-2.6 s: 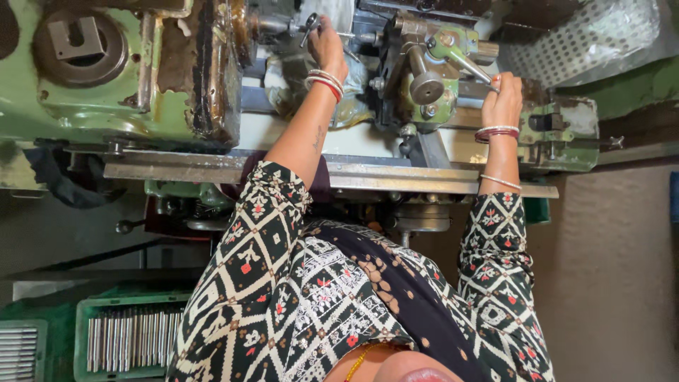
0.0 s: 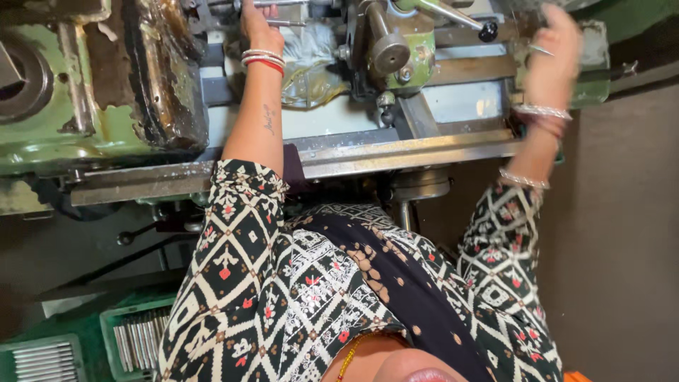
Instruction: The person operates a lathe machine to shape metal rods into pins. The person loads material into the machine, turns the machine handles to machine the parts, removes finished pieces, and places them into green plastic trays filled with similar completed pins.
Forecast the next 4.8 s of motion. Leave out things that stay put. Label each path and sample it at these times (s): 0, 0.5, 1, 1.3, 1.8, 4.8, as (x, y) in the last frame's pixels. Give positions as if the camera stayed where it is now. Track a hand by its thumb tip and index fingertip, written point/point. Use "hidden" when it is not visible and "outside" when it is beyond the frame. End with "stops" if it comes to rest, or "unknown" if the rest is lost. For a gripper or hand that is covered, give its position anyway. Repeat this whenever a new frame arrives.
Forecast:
metal lathe dog clamp: hidden hidden (72, 207) (214, 229) (208, 240) (235, 204)
steel rod: hidden outside (51, 221) (200, 261) (194, 274) hidden
small hex key: (541, 50) (453, 135) (390, 195) (335, 208) (225, 234) (263, 220)
right hand: (544, 43)/(548, 20) (471, 129)/(469, 123) (377, 196)/(374, 189) (262, 198)/(258, 204) (207, 223)/(218, 228) (237, 203)/(242, 208)

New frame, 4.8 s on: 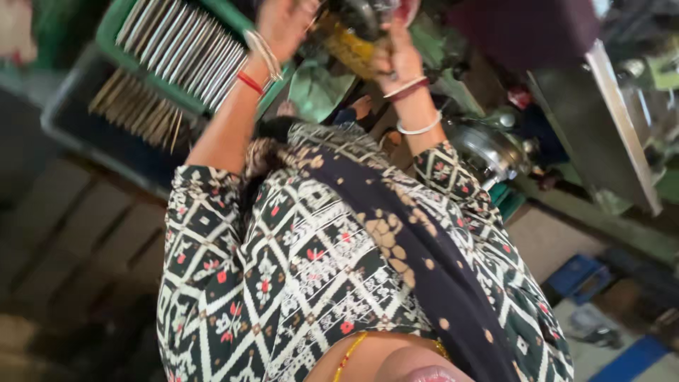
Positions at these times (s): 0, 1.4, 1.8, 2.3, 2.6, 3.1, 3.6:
metal lathe dog clamp: (388, 6) (365, 46) (321, 47) (437, 37) outside outside outside
steel rod: (312, 17) outside (273, 20) outside outside outside outside
small hex key: (390, 53) hidden hidden hidden outside (678, 87) (673, 95)
left hand: outside (381, 37)/(365, 31) (340, 39)/(319, 39) (470, 43)/(441, 27) unknown
right hand: (395, 8)/(385, 18) (363, 39)/(362, 73) (388, 73)/(378, 83) (543, 132)/(542, 130) outside outside outside

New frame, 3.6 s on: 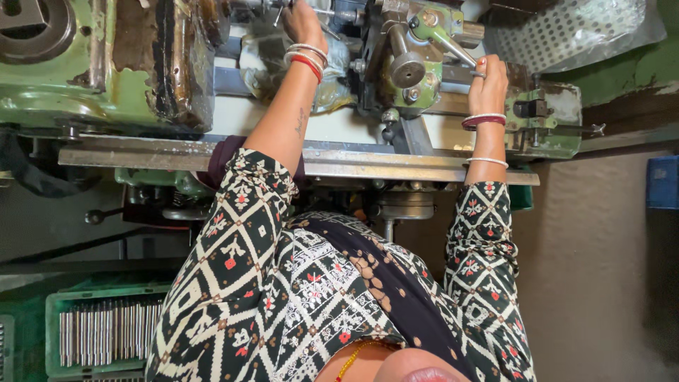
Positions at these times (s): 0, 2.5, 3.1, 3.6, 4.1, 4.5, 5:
metal lathe dog clamp: (284, 5) hidden hidden hidden hidden (268, 21) (184, 198)
steel rod: (320, 12) hidden hidden hidden outside (264, 73) (216, 163)
small hex key: (477, 73) (492, 64) (463, 86) (484, 80) hidden hidden hidden
tailstock lever with black knob: (457, 51) (466, 48) (454, 57) (470, 47) (473, 41) stops
right hand: (483, 58)/(480, 61) (497, 60)/(490, 60) (469, 85)/(473, 79) (496, 71)/(495, 54) (496, 164)/(501, 164) (477, 184)/(478, 184) (265, 191)/(266, 195)

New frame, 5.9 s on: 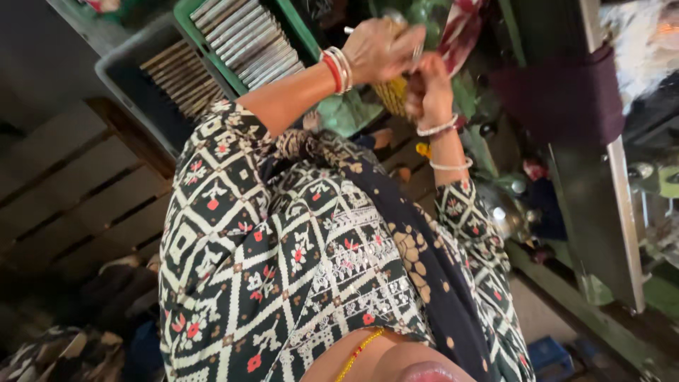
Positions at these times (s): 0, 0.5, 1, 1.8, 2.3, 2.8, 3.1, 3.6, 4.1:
metal lathe dog clamp: (417, 53) (424, 69) (416, 89) (453, 37) (488, 83) (507, 106) (504, 98) (452, 67) (423, 50)
steel rod: (354, 32) (360, 58) (361, 46) hidden hidden hidden hidden hidden hidden
steel rod: hidden hidden hidden hidden hidden hidden hidden (309, 39) (417, 60)
small hex key: (422, 67) (424, 80) (417, 98) (459, 98) (483, 98) (501, 119) (499, 111) (458, 111) (414, 112)
left hand: (423, 62)/(423, 33) (428, 71)/(435, 40) (415, 87)/(429, 70) (442, 71)/(427, 45) unknown
right hand: (429, 59)/(423, 71) (427, 64)/(424, 78) (420, 78)/(418, 94) (470, 38)/(468, 37) (498, 88)/(485, 90) (511, 116)/(498, 118) (509, 112)/(497, 114) (453, 75)/(449, 78) (431, 66)/(418, 72)

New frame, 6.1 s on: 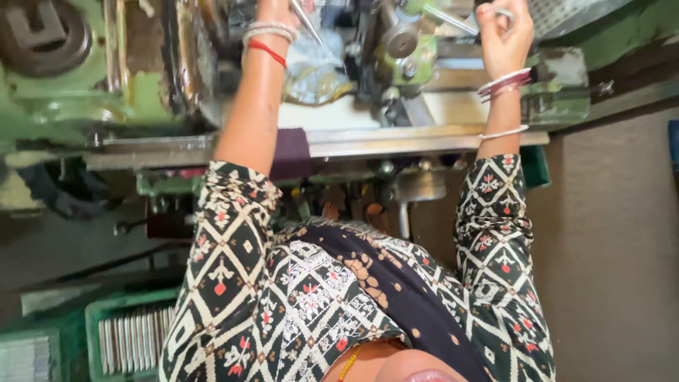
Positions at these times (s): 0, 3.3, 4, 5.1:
metal lathe dog clamp: hidden (260, 3) outside (231, 216)
steel rod: (306, 23) (301, 6) hidden (191, 257)
small hex key: (503, 13) (486, 52) hidden hidden
left hand: outside outside (345, 5)/outside (226, 221)/(208, 214)
right hand: (484, 13)/(486, 18) (495, 42)/(495, 21) (503, 141)/(505, 137) (237, 200)/(241, 210)

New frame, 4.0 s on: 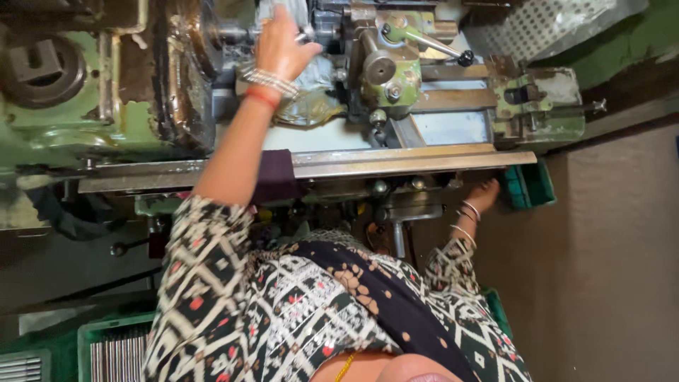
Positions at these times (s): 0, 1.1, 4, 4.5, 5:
metal lathe dog clamp: (301, 37) (220, 243) (240, 213) (210, 225) (208, 239)
steel rod: hidden hidden hidden (226, 256) (176, 269)
small hex key: hidden hidden (262, 229) (242, 217) hidden
left hand: (326, 41)/(294, 10) (214, 247)/(196, 241) unknown
right hand: (493, 163)/(495, 159) (227, 226)/(230, 236) (240, 212)/(243, 218) (229, 215)/(229, 218) (224, 223)/(241, 241)

